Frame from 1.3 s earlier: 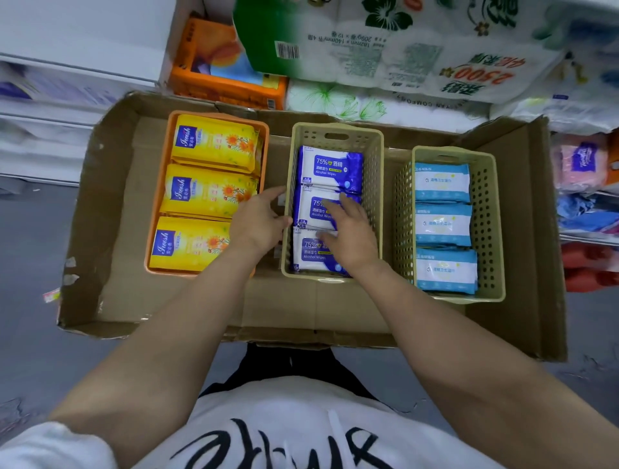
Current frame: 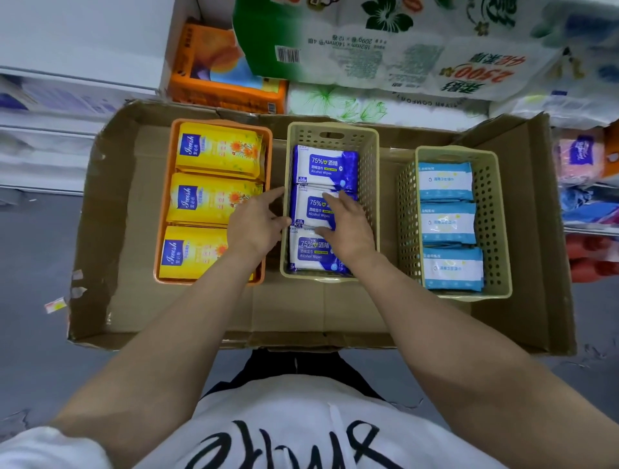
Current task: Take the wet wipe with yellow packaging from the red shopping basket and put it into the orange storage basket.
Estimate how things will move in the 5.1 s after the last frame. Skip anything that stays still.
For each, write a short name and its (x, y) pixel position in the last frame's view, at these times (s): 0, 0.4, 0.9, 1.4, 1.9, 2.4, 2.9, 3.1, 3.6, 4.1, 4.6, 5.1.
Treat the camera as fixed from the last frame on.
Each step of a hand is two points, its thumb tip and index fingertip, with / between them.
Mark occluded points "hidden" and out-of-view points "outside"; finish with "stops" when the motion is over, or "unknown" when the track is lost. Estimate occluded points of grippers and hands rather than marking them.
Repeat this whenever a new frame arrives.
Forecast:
green perforated basket of teal wipe packs: (460, 222) (460, 222) (460, 222) (460, 222) (460, 222) (460, 222) (460, 222) (460, 222) (460, 222) (452, 219) (454, 221) (445, 215)
left hand: (290, 217)/(279, 185) (290, 216)/(279, 185) (290, 216)/(279, 186) (383, 195)/(365, 170) (418, 212)/(405, 181) (416, 211)/(405, 180) (404, 205)/(393, 175) (404, 205)/(395, 174) (407, 224)/(395, 183) (407, 222)/(397, 184) (407, 221)/(392, 187) (397, 218)/(390, 196)
right hand: (319, 228)/(328, 194) (320, 232)/(326, 194) (325, 239)/(327, 200) (431, 174)/(437, 156) (442, 201)/(439, 175) (451, 231)/(447, 206) (435, 257)/(429, 235) (431, 256)/(422, 238) (446, 258)/(432, 236) (460, 225)/(462, 202) (471, 236)/(484, 214) (476, 223)/(475, 220)

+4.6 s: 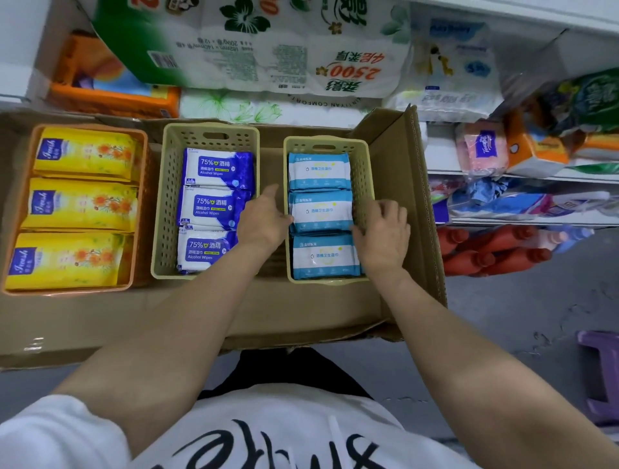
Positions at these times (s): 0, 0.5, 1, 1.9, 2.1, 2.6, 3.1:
green perforated basket of teal wipe packs: (330, 210) (324, 205) (322, 202) (318, 210) stops
left hand: (290, 215)/(274, 182) (279, 211)/(273, 191) (253, 211)/(239, 194) (243, 279)/(238, 276) stops
right hand: (356, 225)/(366, 203) (362, 213)/(366, 210) (356, 206)/(372, 192) (277, 263)/(288, 245) stops

